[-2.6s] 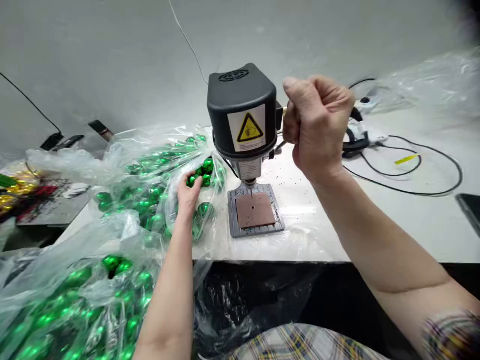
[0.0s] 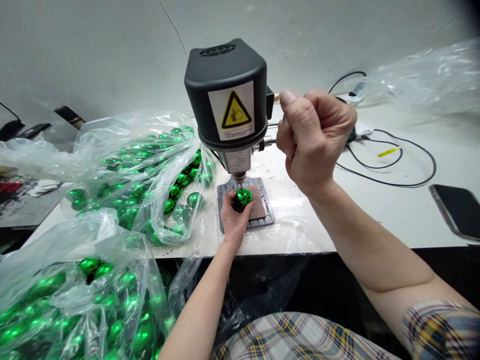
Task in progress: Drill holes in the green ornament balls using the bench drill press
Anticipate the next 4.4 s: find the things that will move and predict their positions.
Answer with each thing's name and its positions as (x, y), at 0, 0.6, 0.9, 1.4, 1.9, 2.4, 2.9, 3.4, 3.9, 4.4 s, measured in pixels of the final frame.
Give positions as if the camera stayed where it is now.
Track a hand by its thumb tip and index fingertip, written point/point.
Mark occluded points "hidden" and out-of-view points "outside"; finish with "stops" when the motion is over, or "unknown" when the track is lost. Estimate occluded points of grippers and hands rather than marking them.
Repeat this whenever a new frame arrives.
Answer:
green ornament ball: (242, 199) (242, 200) (243, 200) (240, 201) (244, 276) hidden hidden hidden hidden hidden
green ornament ball: hidden hidden hidden hidden hidden (191, 196) (216, 193) (238, 196) (243, 200) (244, 199)
left hand: (253, 202)/(237, 193) (252, 202)/(237, 194) (251, 202)/(237, 194) (251, 201)/(236, 193) (176, 194)/(181, 188) (201, 200)/(195, 189) (213, 188)/(209, 182) (243, 197)/(231, 194) (253, 200)/(238, 192) (253, 200)/(238, 192)
right hand: (284, 90)/(298, 139) (281, 118)/(302, 159) (281, 152)/(309, 177) (290, 104)/(302, 151) (267, 54)/(296, 102) (275, 60)/(298, 101) (272, 54)/(300, 105) (273, 35)/(301, 102) (280, 25)/(297, 101) (287, 137)/(303, 172)

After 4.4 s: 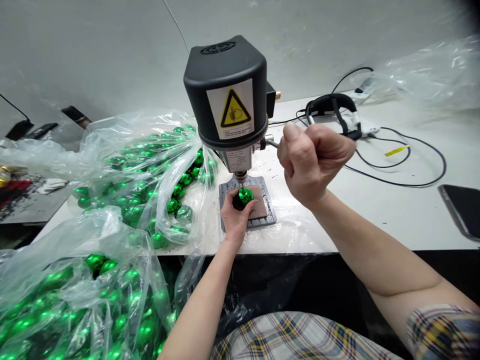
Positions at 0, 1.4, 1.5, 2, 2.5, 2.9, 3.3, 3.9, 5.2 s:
drill press feed lever: (273, 144) (271, 131) (272, 132) (272, 132) stops
green ornament ball: (245, 198) (247, 289) (247, 289) hidden hidden hidden hidden hidden hidden
green ornament ball: hidden (188, 211) (187, 205) (231, 197) (234, 194) (228, 194) (235, 196) (238, 197) (239, 194)
left hand: (254, 200)/(239, 192) (191, 216)/(191, 207) (191, 208)/(189, 197) (230, 194)/(225, 190) (229, 189)/(229, 184) (227, 187)/(225, 189) (239, 194)/(230, 186) (240, 195)/(232, 186) (239, 193)/(232, 189)
right hand: (287, 136)/(304, 172) (273, 52)/(297, 87) (273, 52)/(295, 87) (267, 35)/(302, 86) (273, 40)/(305, 85) (271, 40)/(302, 87) (272, 41)/(301, 88) (273, 12)/(297, 85) (272, 39)/(304, 81)

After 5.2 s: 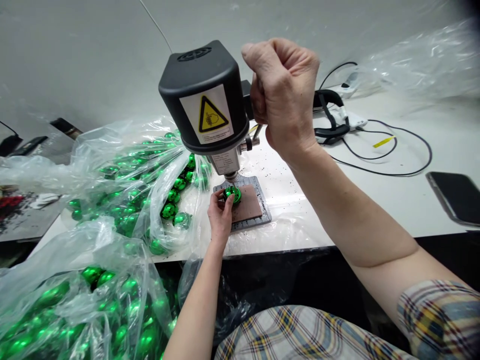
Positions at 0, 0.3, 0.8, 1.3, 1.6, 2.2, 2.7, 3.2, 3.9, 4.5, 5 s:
drill press feed lever: (257, 132) (257, 132) (257, 130) (252, 138) (254, 143) (255, 145) (251, 136) stops
green ornament ball: (232, 196) (237, 198) (238, 200) (239, 199) (239, 198) (239, 199) (272, 287) stops
green ornament ball: hidden hidden hidden hidden hidden hidden (175, 225) (177, 214) (228, 202) (234, 198) (237, 198)
left hand: (233, 194)/(226, 191) (240, 200)/(232, 191) (245, 204)/(233, 190) (245, 205)/(233, 190) (244, 205)/(233, 191) (244, 204)/(233, 190) (216, 232)/(211, 218) (186, 217)/(178, 203) (226, 201)/(222, 194) (241, 203)/(232, 188) (244, 203)/(234, 190)
right hand: (243, 43)/(277, 82) (241, 44)/(276, 81) (241, 45)/(275, 84) (247, 68)/(278, 124) (261, 122)/(284, 161) (262, 141)/(286, 171) (247, 68)/(273, 99) (248, 64)/(273, 100) (236, 41)/(277, 97) (243, 30)/(277, 93) (234, 38)/(276, 97)

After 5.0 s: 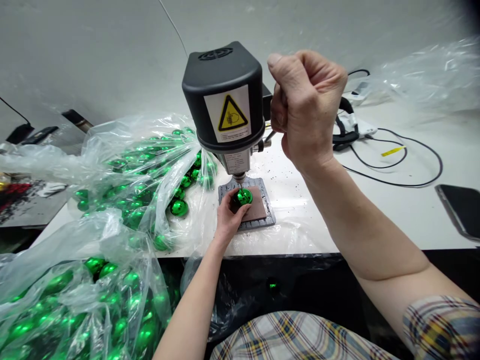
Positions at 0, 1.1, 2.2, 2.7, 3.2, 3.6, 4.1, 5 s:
drill press feed lever: (270, 136) (272, 150) hidden hidden (273, 134) (269, 142) (270, 139) (275, 136)
green ornament ball: hidden hidden hidden hidden hidden hidden (188, 196) (236, 201)
clear plastic collection bag: (234, 292) (234, 292) (231, 285) (230, 286) (235, 292) (243, 305) stops
left hand: (250, 204)/(239, 189) (250, 205)/(239, 191) (268, 276)/(264, 262) (267, 299)/(268, 301) (264, 335)/(272, 342) (184, 213)/(193, 206) (186, 198)/(181, 184) (243, 204)/(234, 191)
right hand: (264, 38)/(296, 99) (276, 168)/(303, 188) unknown

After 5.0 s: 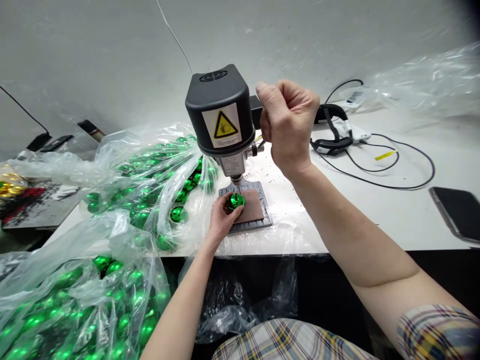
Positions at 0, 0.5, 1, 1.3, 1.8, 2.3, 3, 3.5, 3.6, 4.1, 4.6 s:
drill press feed lever: (262, 143) (261, 144) (259, 147) (259, 152) (259, 154) (258, 144) (258, 144) (260, 144) (260, 144) (259, 144) (257, 147)
green ornament ball: (235, 203) (242, 201) (242, 201) (242, 202) (243, 202) (249, 259) hidden hidden hidden hidden hidden
green ornament ball: hidden hidden hidden hidden hidden hidden (184, 198) (223, 199) (225, 197) (236, 198) (238, 201)
left hand: (242, 205)/(233, 193) (250, 204)/(240, 190) (250, 205)/(240, 191) (250, 205)/(240, 191) (250, 205)/(239, 191) (261, 265)/(250, 243) (193, 195)/(187, 185) (224, 197)/(219, 193) (229, 198)/(221, 193) (243, 201)/(234, 195) (247, 206)/(237, 193)
right hand: (256, 67)/(280, 121) (257, 79)/(281, 121) (261, 99)/(280, 140) (267, 137)/(282, 169) (267, 156)/(288, 180) (257, 90)/(274, 116) (258, 85)/(277, 116) (256, 82)/(282, 116) (254, 80)/(281, 115) (253, 67)/(282, 114) (257, 85)/(281, 129)

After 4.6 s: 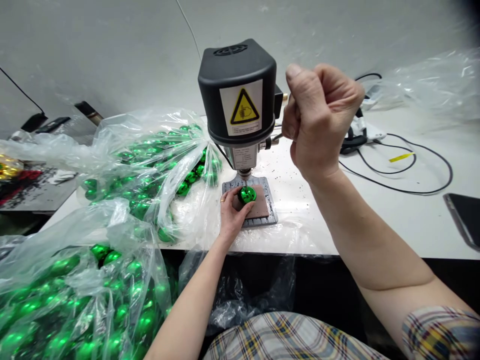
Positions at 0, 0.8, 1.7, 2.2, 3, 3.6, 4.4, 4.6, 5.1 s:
green ornament ball: (247, 197) (246, 196) (244, 239) (230, 306) hidden hidden hidden hidden hidden
green ornament ball: hidden hidden hidden (199, 172) (202, 174) (237, 190) (246, 196) stops
left hand: (252, 202)/(242, 188) (252, 202)/(241, 188) (255, 242)/(247, 226) (195, 176)/(196, 168) (195, 169)/(196, 165) (241, 195)/(231, 186) (254, 200)/(243, 187) stops
right hand: (290, 56)/(308, 116) (295, 136)/(307, 171) (286, 52)/(305, 105) (288, 57)/(299, 113) (293, 55)/(298, 112) (303, 37)/(308, 109) (298, 51)/(307, 116) (297, 57)/(308, 122) (293, 134)/(309, 168)

